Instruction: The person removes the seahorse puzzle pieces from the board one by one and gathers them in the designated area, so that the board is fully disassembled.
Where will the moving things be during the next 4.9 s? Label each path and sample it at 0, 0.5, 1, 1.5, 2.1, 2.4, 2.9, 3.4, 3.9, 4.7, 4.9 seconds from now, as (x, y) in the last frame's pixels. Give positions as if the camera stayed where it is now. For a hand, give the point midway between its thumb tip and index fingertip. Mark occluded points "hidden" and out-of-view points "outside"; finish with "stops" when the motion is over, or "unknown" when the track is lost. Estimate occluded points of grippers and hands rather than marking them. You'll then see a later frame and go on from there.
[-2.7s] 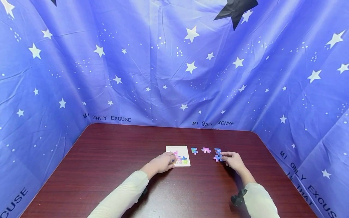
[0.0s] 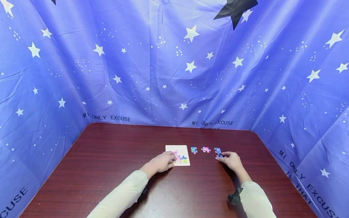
right hand: (222, 158) (222, 156) (212, 154) (199, 153) (188, 154) (184, 154) (181, 155) stops

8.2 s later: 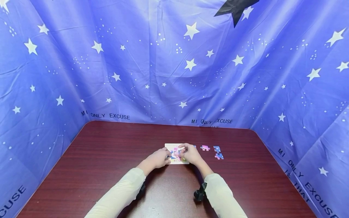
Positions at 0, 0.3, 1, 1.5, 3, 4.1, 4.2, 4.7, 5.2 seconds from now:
pink and white puzzle piece: (177, 151) (179, 151) (184, 151) (189, 152) (202, 155) (207, 156) stops
right hand: (182, 152) (183, 153) (188, 154) (193, 154) (207, 156) (211, 157) stops

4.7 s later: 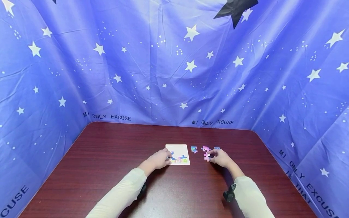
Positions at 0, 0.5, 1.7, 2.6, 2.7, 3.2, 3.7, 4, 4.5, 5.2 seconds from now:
right hand: (212, 158) (212, 157) (211, 158) (198, 157) (195, 156) (185, 154) (177, 154) stops

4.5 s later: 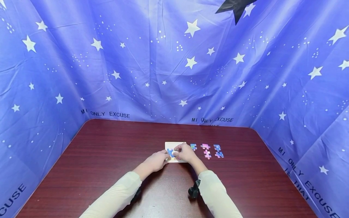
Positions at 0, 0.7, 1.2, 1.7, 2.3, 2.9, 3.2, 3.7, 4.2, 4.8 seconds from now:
blue and white puzzle piece: (171, 152) (171, 152) (171, 151) (171, 150) (172, 150) (175, 150) (178, 151) (184, 151) (189, 152) (194, 154)
right hand: (176, 153) (176, 154) (177, 153) (177, 153) (179, 152) (182, 151) (185, 152) (190, 153) (195, 153) (200, 155)

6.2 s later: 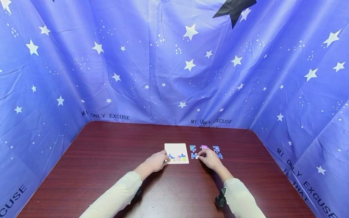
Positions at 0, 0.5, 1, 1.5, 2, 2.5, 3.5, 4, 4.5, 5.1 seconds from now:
right hand: (201, 158) (201, 157) (195, 157) (188, 159) (187, 159) stops

